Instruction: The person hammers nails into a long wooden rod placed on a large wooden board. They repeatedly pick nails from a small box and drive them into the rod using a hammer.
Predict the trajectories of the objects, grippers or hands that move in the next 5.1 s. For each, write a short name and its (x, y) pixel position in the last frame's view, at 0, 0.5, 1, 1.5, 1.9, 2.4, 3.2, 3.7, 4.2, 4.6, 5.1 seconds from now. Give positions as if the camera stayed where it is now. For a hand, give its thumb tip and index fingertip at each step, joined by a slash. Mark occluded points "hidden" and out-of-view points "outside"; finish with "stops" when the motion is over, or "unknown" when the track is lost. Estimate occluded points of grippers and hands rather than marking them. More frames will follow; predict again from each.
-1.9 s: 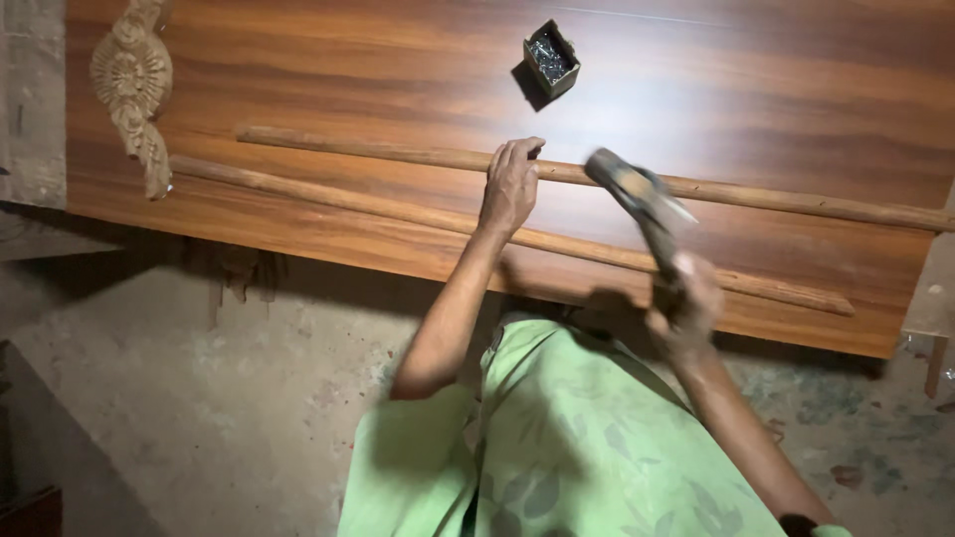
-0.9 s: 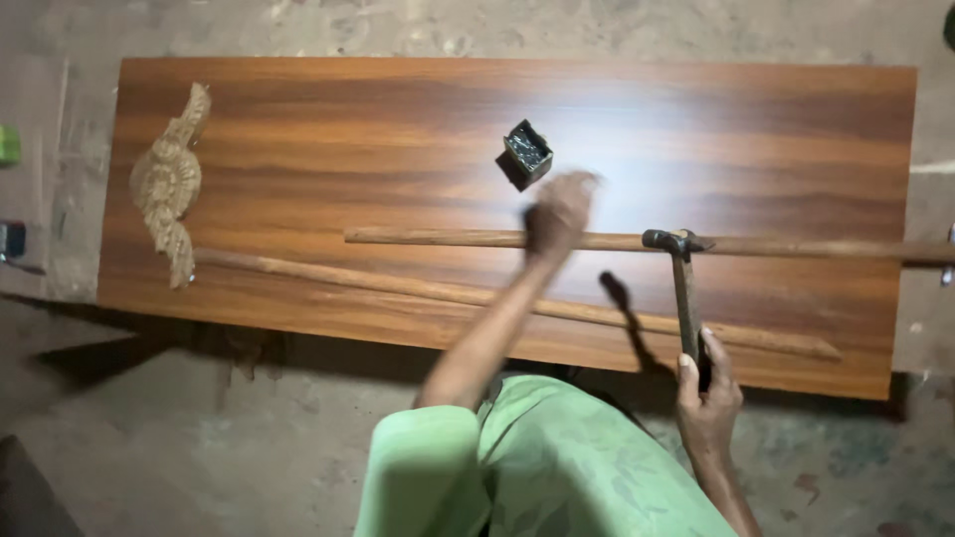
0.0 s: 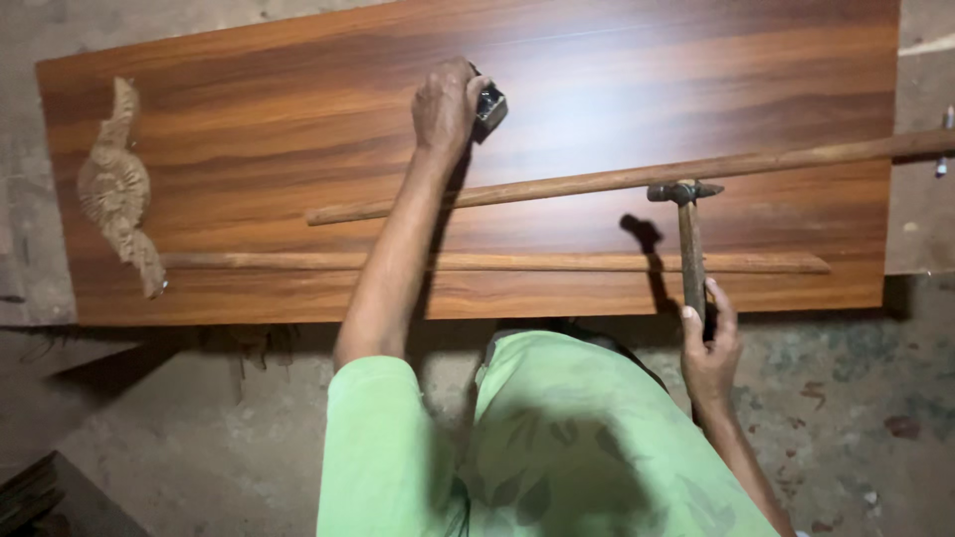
hammer with wooden handle: (692, 260) (690, 268) (648, 166) (663, 161) (638, 192) (652, 224) (685, 249) (684, 247) (686, 248) (669, 240) (575, 213)
long wooden rod: (642, 176) (642, 176) (642, 176) (642, 176) (642, 176) (642, 176) (642, 176) (642, 176) (599, 151) (591, 156) (588, 159)
left hand: (484, 75)/(472, 78) (504, 135)/(492, 115) (595, 223)/(582, 189) (598, 243)/(605, 213) (551, 214)/(571, 188) (434, 65)/(441, 59) (436, 59)/(440, 56) (490, 153)/(499, 142) (500, 167)/(501, 165) stops
right hand: (689, 308)/(710, 279) (684, 306)/(707, 274) (615, 225)/(639, 208) (620, 231)/(647, 212) (612, 239)/(634, 222) (627, 262)/(647, 248) (658, 276)/(679, 266) (660, 282)/(683, 272) (663, 285)/(686, 271) (656, 279)/(673, 263) (595, 254)/(590, 217)

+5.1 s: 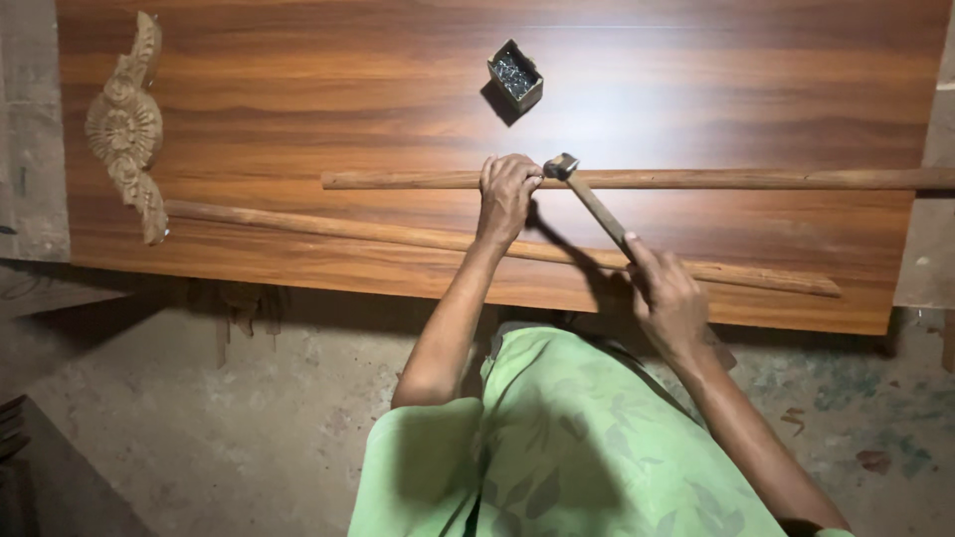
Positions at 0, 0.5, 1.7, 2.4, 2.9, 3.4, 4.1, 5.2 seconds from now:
hammer with wooden handle: (615, 230) (607, 232) (609, 225) (643, 245) (662, 243) (703, 270) (702, 293) (702, 299)
long wooden rod: (649, 179) (645, 183) (638, 184) (658, 184) (642, 173) (720, 161) (727, 180) (868, 186)
left hand: (537, 178)/(538, 173) (531, 179)/(535, 173) (523, 177)/(530, 151) (490, 189)/(485, 167) (504, 181)/(494, 161) (535, 205)/(533, 175) (551, 214)/(548, 194) (554, 191)/(529, 194)
right hand: (630, 273)/(632, 236) (633, 276)/(618, 234) (636, 275)/(621, 226) (653, 295)/(666, 264) (654, 290)/(678, 261) (674, 307)/(710, 288) (669, 317)/(711, 307) (672, 303)/(689, 299)

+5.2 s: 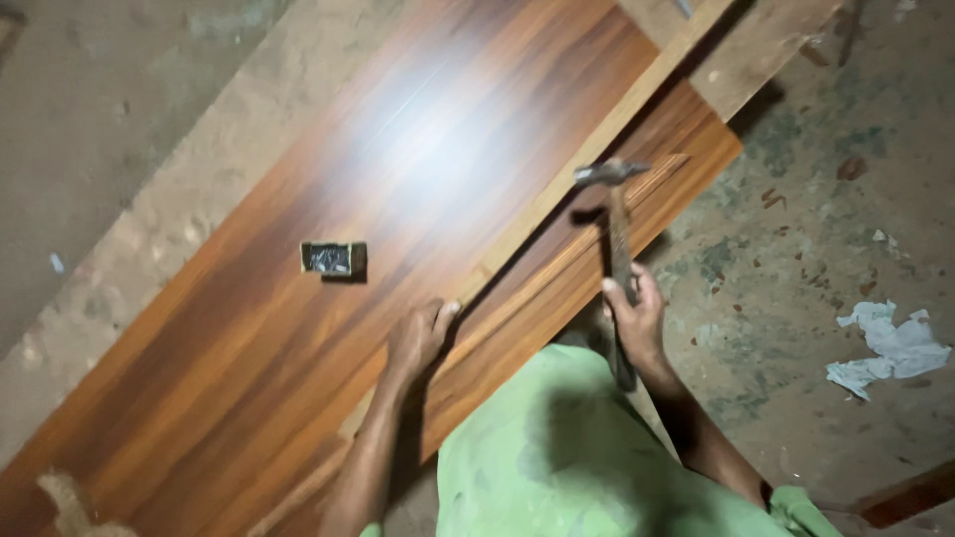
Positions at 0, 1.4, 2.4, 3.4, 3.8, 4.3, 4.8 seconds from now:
hammer with wooden handle: (619, 257) (686, 137) (621, 190) (725, 331) (703, 401) (778, 356) (785, 337)
long wooden rod: (600, 140) (657, 126) (615, 154) (636, 147) (669, 141) (677, 95) (723, 105)
left hand: (455, 303)/(444, 319) (472, 304)/(462, 311) (531, 258)/(519, 250) (547, 225)/(536, 217) (568, 240)/(551, 222) (611, 176)/(591, 147) (830, 118)/(849, 96)
right hand: (606, 281)/(613, 264) (613, 172)/(670, 151) (551, 231)/(606, 203) (700, 343)/(723, 336) (693, 412)/(713, 404) (766, 355)/(779, 356) (782, 336)/(781, 339)

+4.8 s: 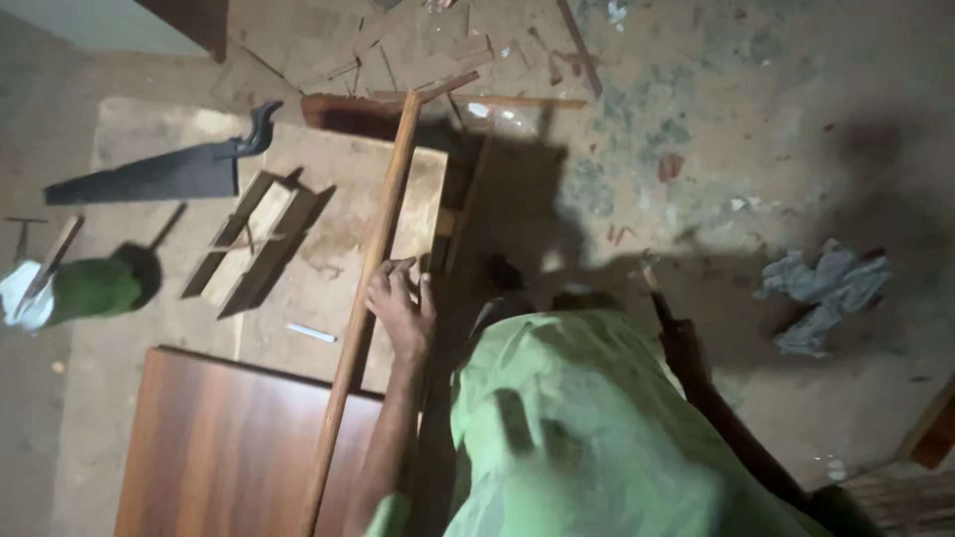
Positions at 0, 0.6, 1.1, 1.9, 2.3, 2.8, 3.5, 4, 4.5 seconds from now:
hammer with wooden handle: (661, 310) (668, 263) (646, 147) (425, 219) (410, 509) outside outside outside outside
long wooden rod: (355, 336) (355, 336) (355, 336) (355, 336) (355, 336) outside outside stops
left hand: (423, 267)/(410, 251) (504, 287)/(495, 298) (521, 277)/(512, 271) (504, 388)/(498, 387) outside outside outside outside outside
right hand: (655, 317)/(663, 309) (654, 240)/(662, 242) (650, 128)/(643, 161) (439, 210)/(431, 197) (414, 497)/(403, 488) outside outside outside outside

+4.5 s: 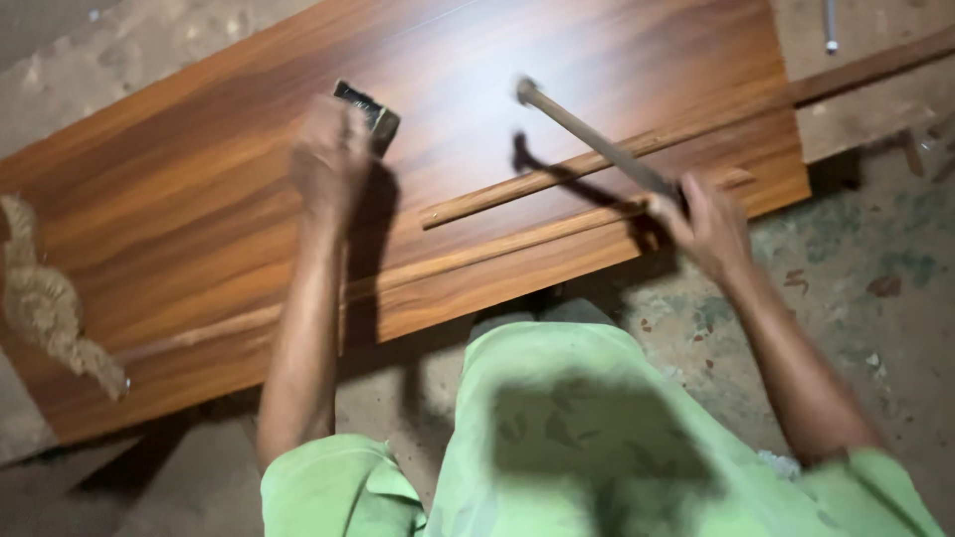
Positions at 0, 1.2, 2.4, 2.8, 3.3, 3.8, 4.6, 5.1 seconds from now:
hammer with wooden handle: (619, 158) (593, 252) (581, 230) (582, 228) (696, 255) (676, 263) (592, 226) (587, 224)
long wooden rod: (716, 119) (716, 119) (716, 119) (716, 119) (686, 121) (685, 126) (673, 123) (674, 132)
left hand: (353, 107)/(346, 117) (365, 115)/(334, 92) (467, 168)/(468, 153) (509, 166)/(511, 158) (518, 173)/(519, 173) stops
right hand: (655, 200)/(673, 197) (612, 298)/(618, 280) (607, 274)/(611, 238) (605, 273)/(612, 239) (677, 311)/(703, 280) (664, 308)/(690, 275) (609, 258)/(602, 221) (612, 259)/(601, 222)

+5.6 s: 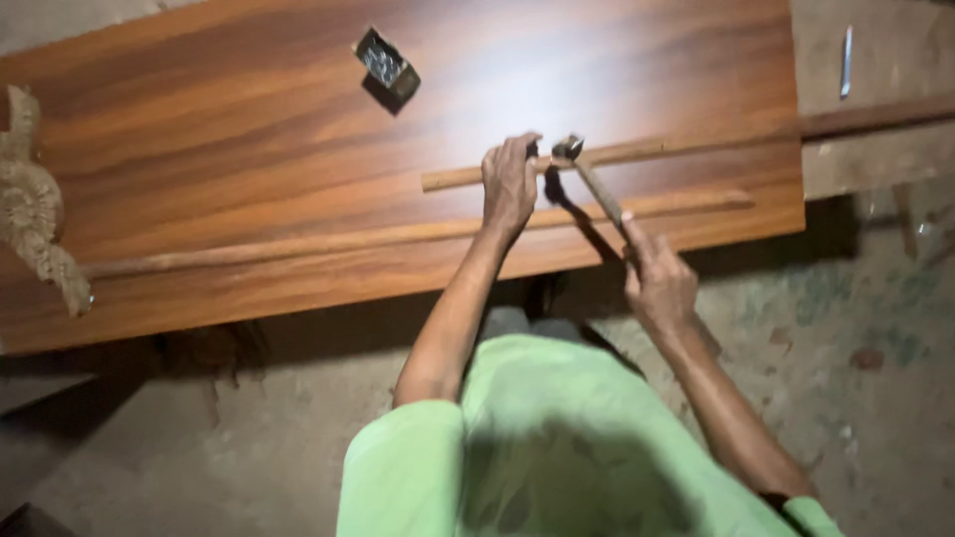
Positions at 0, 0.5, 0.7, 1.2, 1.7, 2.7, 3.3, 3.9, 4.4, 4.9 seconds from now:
hammer with wooden handle: (615, 213) (633, 189) (619, 209) (608, 84) (591, 46) (610, 36) (610, 36) (610, 36) (610, 36) (616, 90)
long wooden rod: (713, 139) (712, 111) (712, 129) (706, 119) (827, 96) (808, 109) (625, 82) outside (412, 3) outside
left hand: (528, 154)/(537, 129) (530, 151)/(535, 128) (530, 155)/(537, 130) (559, 168)/(559, 158) (569, 171)/(570, 163) (557, 167)/(554, 161) (388, 111)/(387, 104) (76, 33)/(74, 38) (162, 51)/(159, 44) (414, 86)/(407, 55)
right hand: (630, 251)/(626, 208) (642, 245)/(645, 203) (636, 256)/(636, 217) (607, 106)/(604, 68) (592, 43)/(603, 20) (755, 177)/(829, 102) (681, 103)/(682, 62) outside (504, 34)/outside (569, 89)/(583, 69)

